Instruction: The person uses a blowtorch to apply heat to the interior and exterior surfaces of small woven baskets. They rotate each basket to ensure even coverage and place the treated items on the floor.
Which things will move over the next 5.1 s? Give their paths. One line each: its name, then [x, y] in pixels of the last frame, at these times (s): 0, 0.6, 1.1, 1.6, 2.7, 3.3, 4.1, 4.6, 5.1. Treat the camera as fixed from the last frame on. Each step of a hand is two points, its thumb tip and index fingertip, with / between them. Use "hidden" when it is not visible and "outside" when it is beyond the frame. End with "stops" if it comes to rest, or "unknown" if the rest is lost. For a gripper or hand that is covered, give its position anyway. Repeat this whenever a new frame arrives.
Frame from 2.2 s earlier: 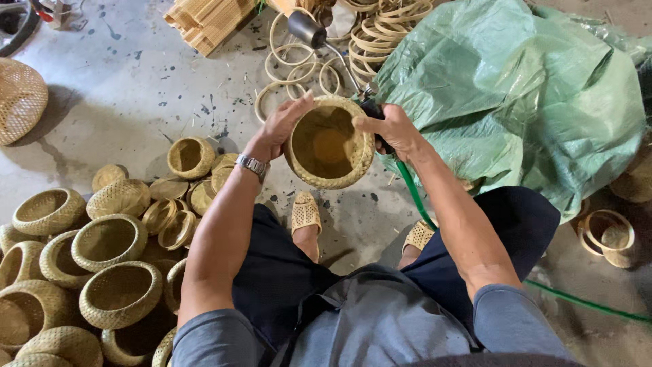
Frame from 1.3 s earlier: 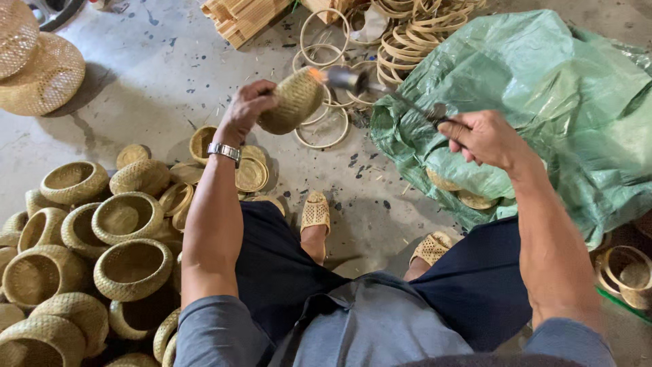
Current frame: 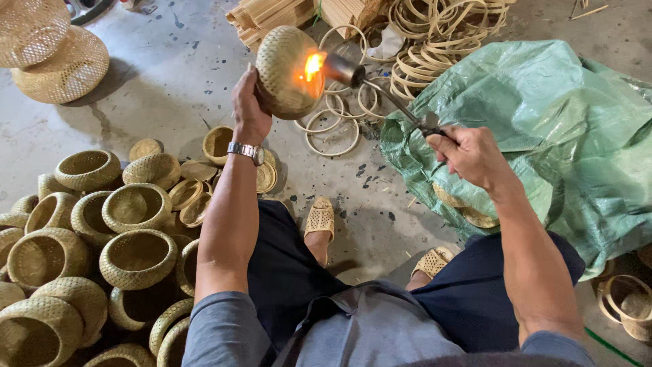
gas blowtorch: [423, 126] [418, 134] [451, 126] [448, 128] [411, 118] [441, 123] [435, 143] [447, 137] [437, 138]
small round woven basket: [289, 72] [277, 69] [289, 89] [296, 91] [282, 93] [286, 100] [214, 115] [37, 276] [73, 322]
left hand: [249, 68]/[262, 66] [234, 69]/[249, 58] [244, 65]/[255, 68] [249, 69]/[262, 70] [251, 75]/[264, 76] [243, 78]/[254, 79] [214, 100]/[215, 96] [107, 271]/[86, 261] [113, 319]/[99, 309]
right hand: [430, 143]/[431, 153] [430, 149]/[431, 157] [461, 134]/[462, 152] [453, 141]/[457, 160] [423, 133]/[423, 142] [451, 132]/[455, 151] [444, 154]/[449, 165] [448, 141]/[461, 161] [439, 143]/[453, 160]

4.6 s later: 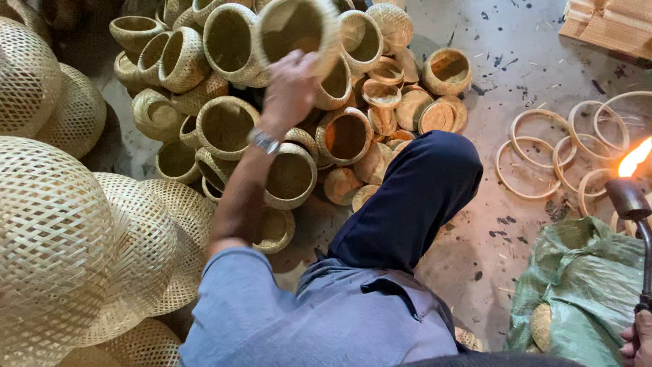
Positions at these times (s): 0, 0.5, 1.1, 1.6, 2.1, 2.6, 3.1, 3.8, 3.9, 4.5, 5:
gas blowtorch: [646, 300] [640, 291] outside outside outside outside outside outside outside outside outside
small round woven basket: [296, 36] [257, 83] [342, 126] stops
small round woven basket: hidden hidden hidden hidden hidden [541, 332] [539, 320] [538, 229] [573, 208] [636, 112] outside
left hand: [315, 78]/[314, 57] [268, 107]/[270, 91] [410, 119]/[423, 83] [575, 270]/[602, 256] [561, 298]/[566, 302] [562, 328]/[551, 319] [561, 311]/[543, 300] [555, 216]/[536, 217] [591, 189]/[567, 190] [628, 45]/[639, 58] [632, 40]/outside
right hand: [641, 304]/[622, 328] [636, 296]/[623, 321] outside outside outside outside outside outside outside outside outside/[637, 342]

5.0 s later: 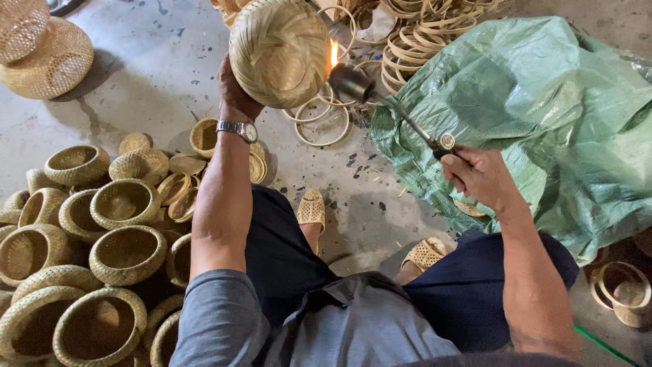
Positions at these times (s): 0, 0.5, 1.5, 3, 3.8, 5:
gas blowtorch: [439, 148] [451, 142] [445, 128] [428, 142] [446, 138] [440, 121]
small round woven basket: [280, 53] [303, 88] [309, 82] [275, 63] [272, 55] [294, 71]
left hand: [235, 47]/[257, 36] [274, 56]/[274, 74] [295, 81]/[296, 76] [227, 55]/[231, 49] [225, 55]/[242, 40] [297, 95]/[298, 70]
right hand: [443, 158]/[447, 173] [458, 151]/[459, 162] [451, 144]/[449, 145] [433, 156]/[432, 166] [458, 146]/[456, 166] [448, 138]/[445, 139]

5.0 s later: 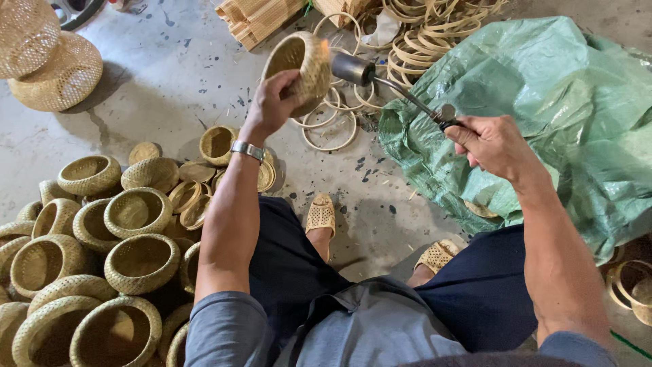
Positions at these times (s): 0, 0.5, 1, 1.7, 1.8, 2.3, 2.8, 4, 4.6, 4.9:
gas blowtorch: [441, 119] [443, 109] [416, 105] [416, 97] [420, 93] [434, 106] [430, 116] [412, 117] [401, 130] [405, 125]
small round woven basket: [296, 74] [299, 65] [314, 72] [356, 99] [367, 111] [391, 148] [329, 88] [308, 51] [303, 77] [282, 61]
left hand: [299, 98]/[300, 74] [309, 107]/[315, 105] [326, 115]/[328, 112] [371, 142]/[377, 132] [386, 155]/[389, 146] [374, 134]/[357, 92] [307, 91]/[307, 91] [319, 104]/[272, 42] [277, 103]/[256, 51] [255, 81]/[245, 54]
right hand: [449, 135]/[446, 137] [448, 122]/[448, 120] [414, 119]/[422, 117] [401, 118]/[420, 130] [399, 115]/[421, 125] [421, 133]/[440, 133] [430, 132]/[429, 133] [415, 134]/[423, 133] [417, 142]/[413, 142] [412, 138]/[410, 131]

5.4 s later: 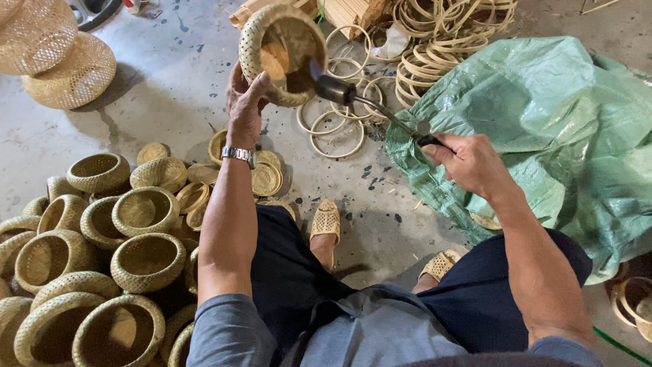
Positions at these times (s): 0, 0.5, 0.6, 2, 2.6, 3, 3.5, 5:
gas blowtorch: [420, 138] [397, 130] [408, 124] [426, 132] [433, 119] [440, 132] [444, 103] [415, 129]
small round woven basket: [282, 55] [299, 76] [297, 78] [298, 93] [293, 96] [290, 88] [318, 76] [330, 86]
left hand: [264, 76]/[250, 54] [287, 81]/[267, 69] [285, 80]/[265, 69] [273, 82]/[271, 72] [280, 105]/[258, 61] [266, 96]/[250, 60] [287, 90]/[287, 63] [324, 113]/[293, 66]
right hand: [427, 148]/[427, 140] [401, 143]/[411, 140] [410, 141]/[414, 132] [436, 142]/[432, 141] [448, 130]/[441, 137] [451, 140]/[445, 147] [434, 121]/[438, 135] [416, 146]/[426, 139]

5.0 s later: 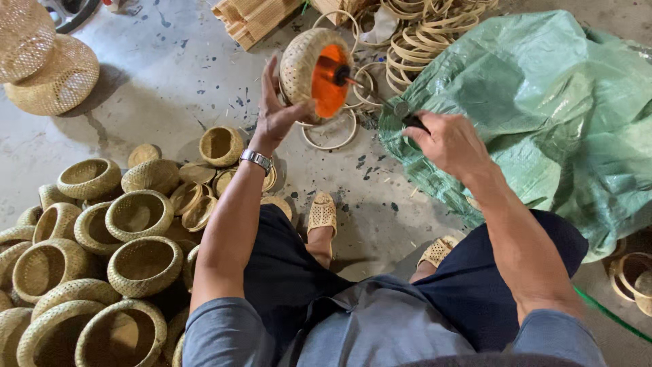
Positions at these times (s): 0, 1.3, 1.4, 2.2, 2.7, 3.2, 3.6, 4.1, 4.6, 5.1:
gas blowtorch: [404, 115] [419, 102] [412, 115] [428, 120] [430, 126] [428, 122] [433, 119] [423, 126] [416, 125] [438, 115]
small round woven basket: [316, 75] [355, 158] [367, 163] [377, 156] [381, 159] [379, 154] [382, 151] [378, 162] [379, 159] [331, 114]
left hand: [311, 104]/[276, 57] [326, 125]/[332, 126] [340, 128]/[345, 133] [327, 136]/[345, 129] [339, 138]/[355, 129] [331, 132]/[341, 126] [340, 131]/[351, 121] [376, 135]/[356, 121] [385, 160]/[369, 124] [323, 141]/[316, 130]
right hand: [405, 133]/[415, 125] [414, 123]/[414, 128] [406, 132]/[409, 135] [427, 130]/[427, 143] [430, 133]/[430, 144] [427, 132]/[425, 145] [411, 133]/[432, 138] [405, 144]/[424, 139] [403, 140]/[423, 138] [437, 124]/[436, 135]

